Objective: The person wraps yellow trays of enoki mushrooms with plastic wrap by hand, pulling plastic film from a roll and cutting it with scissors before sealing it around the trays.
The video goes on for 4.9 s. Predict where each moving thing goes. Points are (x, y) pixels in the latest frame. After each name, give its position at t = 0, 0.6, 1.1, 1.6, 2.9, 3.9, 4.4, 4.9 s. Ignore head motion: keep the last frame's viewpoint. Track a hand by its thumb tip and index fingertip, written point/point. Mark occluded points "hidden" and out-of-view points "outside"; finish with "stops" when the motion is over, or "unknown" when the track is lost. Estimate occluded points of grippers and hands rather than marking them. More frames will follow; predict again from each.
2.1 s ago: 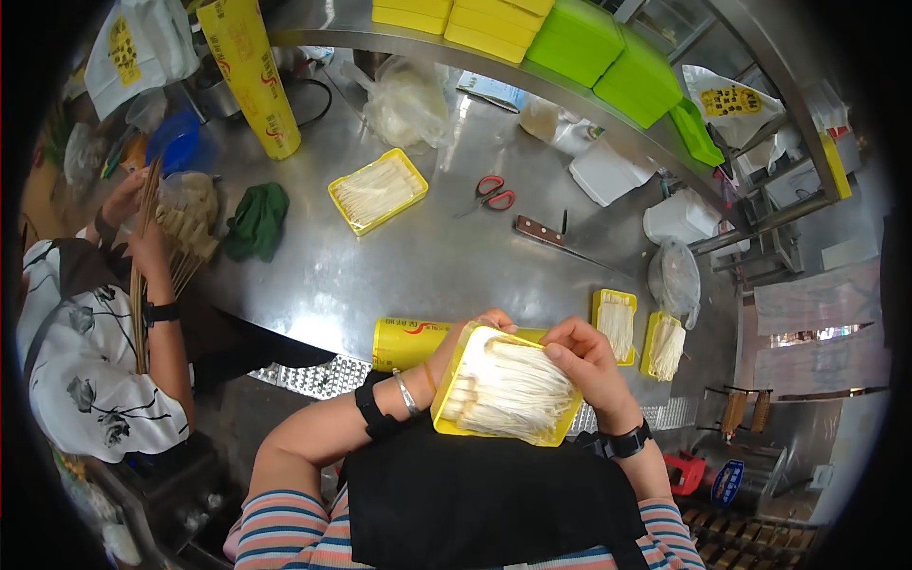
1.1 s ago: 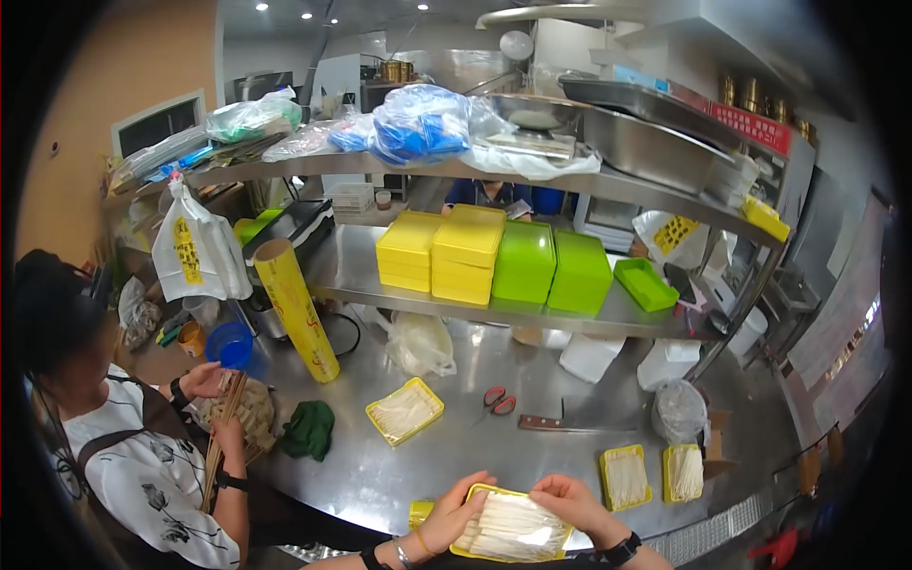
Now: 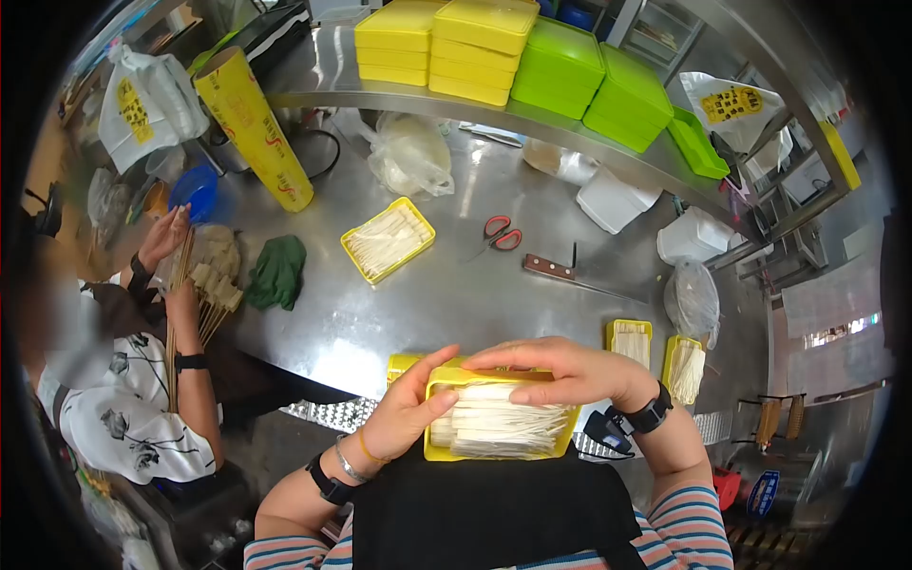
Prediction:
yellow tray of enoki mushrooms: (500, 416) (493, 408) (473, 386) (479, 365) (494, 379) (519, 313) (517, 305) (513, 301)
red-handled scissors: (494, 237) (494, 237) (495, 235) (497, 249) (636, 372) (617, 385) (563, 377) (490, 382)
left hand: (455, 390)/(458, 347) (446, 384)/(456, 358) (416, 368)/(427, 354) (424, 343)/(438, 338) (445, 342)/(460, 339) (459, 257)/(486, 265) (452, 251)/(480, 258) (445, 250)/(475, 257)
right hand: (516, 394)/(477, 362) (512, 352)/(497, 328) (500, 232)/(495, 229) (499, 245)/(503, 239) (628, 378)/(640, 344) (629, 399)/(632, 375) (586, 390)/(577, 370) (512, 392)/(501, 372)

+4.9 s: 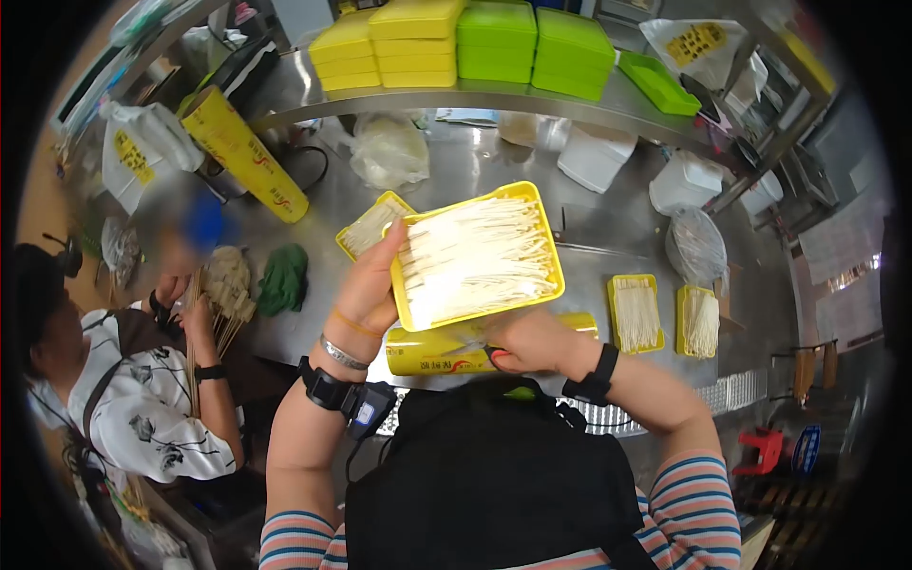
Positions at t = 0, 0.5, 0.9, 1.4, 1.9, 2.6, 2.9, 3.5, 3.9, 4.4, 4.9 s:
yellow tray of enoki mushrooms: (476, 256) (480, 249) (427, 238) (409, 247) (405, 270) (443, 393) (433, 376) (439, 349) (460, 366) (503, 292) (510, 270)
red-handled scissors: (482, 348) (421, 344) (460, 312) (498, 279) stops
left hand: (401, 217)/(434, 222) (396, 206)/(434, 211) (336, 211)/(379, 210) (332, 224)/(371, 219) (326, 240)/(357, 228) (400, 329)/(416, 325) (381, 318)/(401, 312) (384, 317)/(398, 307) (415, 313)/(430, 310) (394, 285)/(426, 260) (438, 303)/(441, 294)
right hand: (499, 353)/(486, 335) (431, 344)/(425, 327) (481, 284)/(478, 268) (485, 308)/(481, 287) (534, 286)/(529, 280) (452, 339)/(441, 322) (489, 252)/(477, 258) (478, 283)/(484, 298) (493, 318)/(505, 328) (549, 250)/(535, 272) (552, 232)/(535, 256)

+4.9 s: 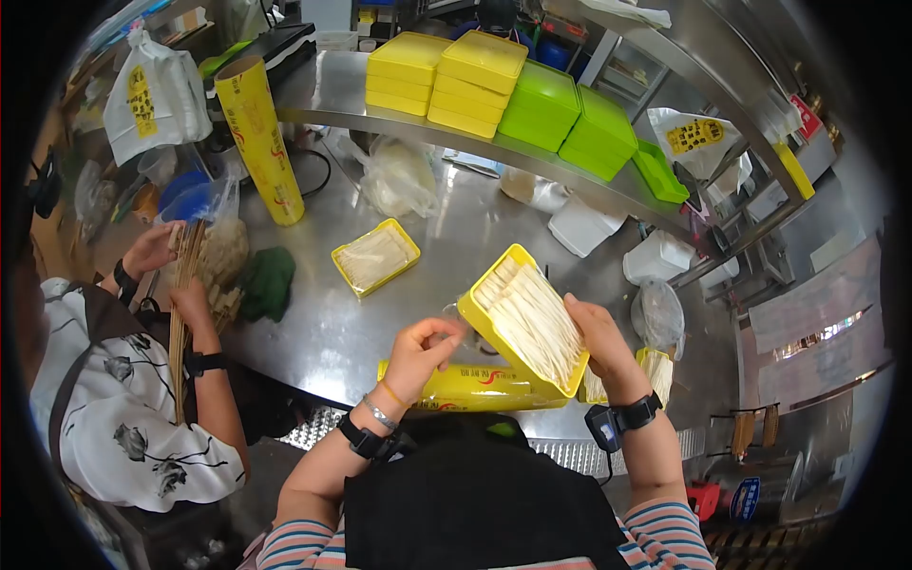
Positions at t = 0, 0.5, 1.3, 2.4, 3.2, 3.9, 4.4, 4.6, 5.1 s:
yellow tray of enoki mushrooms: (524, 321) (534, 345) (547, 437) (502, 410) (503, 405) (381, 254) stops
yellow roll of plastic wrap: (477, 386) (477, 386) (477, 386) (477, 386) (477, 386) (485, 385) (485, 384) (486, 386) (497, 389)
left hand: (455, 342)/(457, 333) (454, 355)/(457, 349) (510, 370)/(521, 372) (490, 322)/(509, 322) (477, 331)/(497, 336) (343, 270)/(357, 276) (347, 263)/(360, 268) (351, 262)/(362, 268) (435, 369)/(432, 334)
right hand: (569, 294)/(547, 311) (572, 315)/(553, 332) (565, 384)/(547, 385) (532, 373)/(521, 378) (542, 362)/(542, 360) (525, 361)/(529, 360) (521, 361)/(528, 365) (521, 363)/(528, 365) (543, 369)/(546, 363)

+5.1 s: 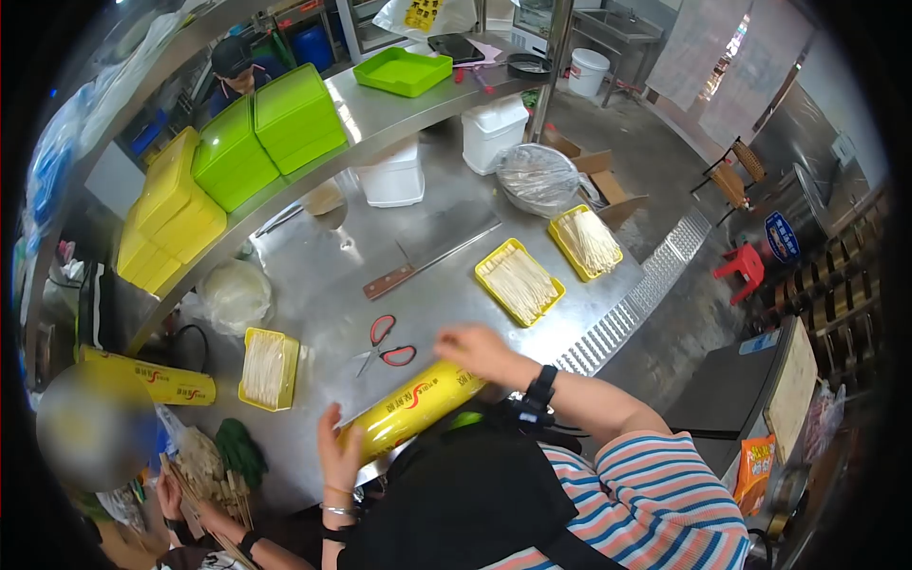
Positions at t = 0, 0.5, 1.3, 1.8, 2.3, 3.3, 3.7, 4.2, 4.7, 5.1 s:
red-handled scissors: (382, 348) (379, 343) (357, 323) stops
yellow roll of plastic wrap: (416, 402) (411, 412) (422, 408) (427, 427) (421, 417) (437, 405) (422, 420) stops
yellow tray of enoki mushrooms: (519, 282) (519, 282) (495, 281) (383, 377) (392, 374) stops
left hand: (359, 428)/(335, 403) (407, 447)/(386, 417) (407, 445)/(383, 408) (419, 464)/(401, 427) (417, 459)/(393, 419) (409, 456)/(388, 414) (363, 421)/(336, 395) (366, 374)/(362, 355) (385, 353)/(392, 338) (386, 353)/(390, 343)
right hand: (441, 352)/(444, 339) (403, 356)/(392, 350) (508, 312)/(498, 251) (417, 385)/(360, 364) (453, 321)/(464, 323) (502, 399)/(483, 373) (495, 397)/(466, 369) (440, 350)/(431, 341) (482, 367)/(476, 359) (480, 363)/(477, 357)

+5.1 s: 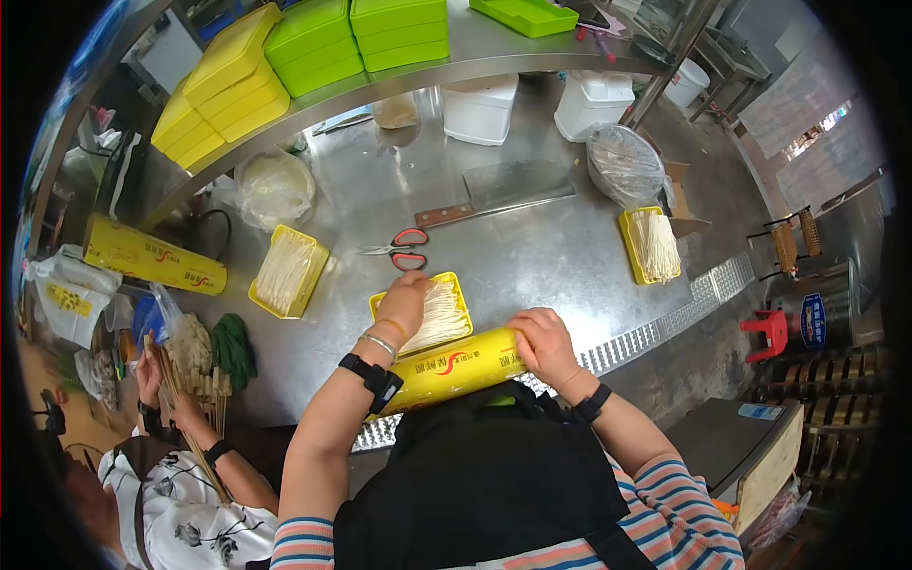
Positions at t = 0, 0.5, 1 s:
left hand: (421, 290)/(428, 280) (460, 310)/(453, 310) (454, 305)/(451, 304)

